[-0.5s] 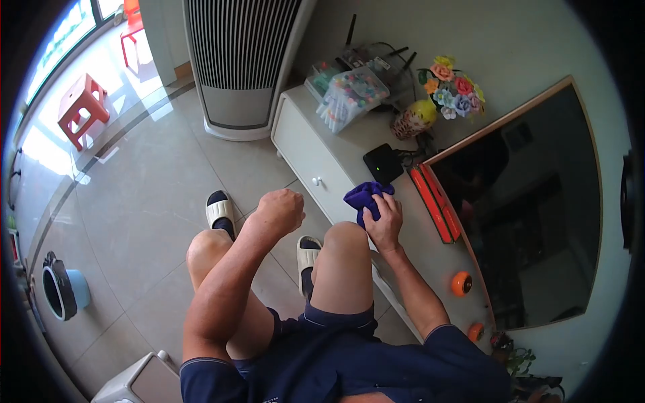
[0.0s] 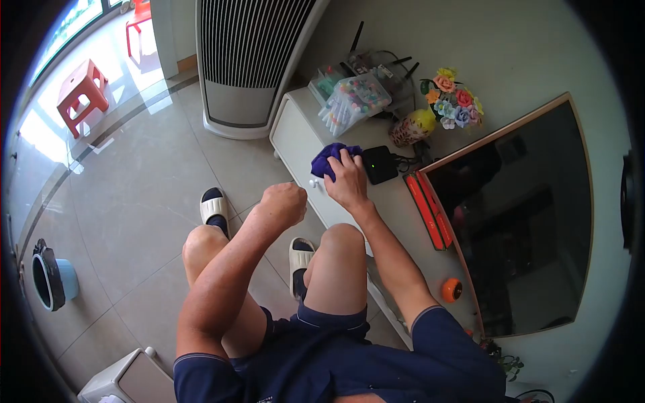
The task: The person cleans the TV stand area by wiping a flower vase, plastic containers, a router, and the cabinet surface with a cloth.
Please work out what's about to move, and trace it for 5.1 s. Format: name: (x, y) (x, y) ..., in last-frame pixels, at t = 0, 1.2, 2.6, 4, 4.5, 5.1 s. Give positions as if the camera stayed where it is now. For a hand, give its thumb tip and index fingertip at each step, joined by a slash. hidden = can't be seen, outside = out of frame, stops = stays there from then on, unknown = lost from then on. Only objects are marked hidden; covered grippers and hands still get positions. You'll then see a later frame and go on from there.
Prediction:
purple cloth: (332, 159) (311, 184) (311, 177) (348, 192) (353, 208) (353, 225)
left hand: (301, 212)/(292, 205) (324, 167)/(319, 163) (320, 163)/(314, 157) (351, 185)/(356, 176) (352, 199)/(356, 191) (357, 221)/(362, 216)
right hand: (330, 178)/(332, 162) (373, 171)/(385, 155) (359, 187)/(363, 182) (368, 190)/(365, 183) (375, 198)/(369, 188) (377, 198)/(372, 184)

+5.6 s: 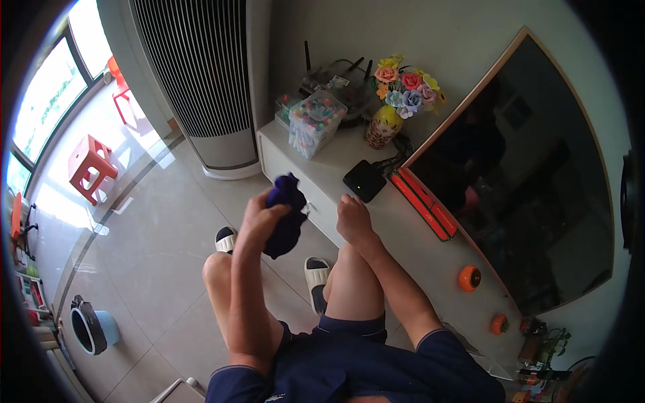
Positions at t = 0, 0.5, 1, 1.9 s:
purple cloth: (285, 215) (299, 209) (356, 156) (315, 173)
left hand: (289, 208)/(292, 197) (300, 190)/(299, 188) (300, 209)/(295, 200) (277, 207)/(275, 198)
right hand: (345, 213)/(341, 214) (307, 214)/(313, 188) (353, 140)/(355, 139) (314, 195)/(322, 181)

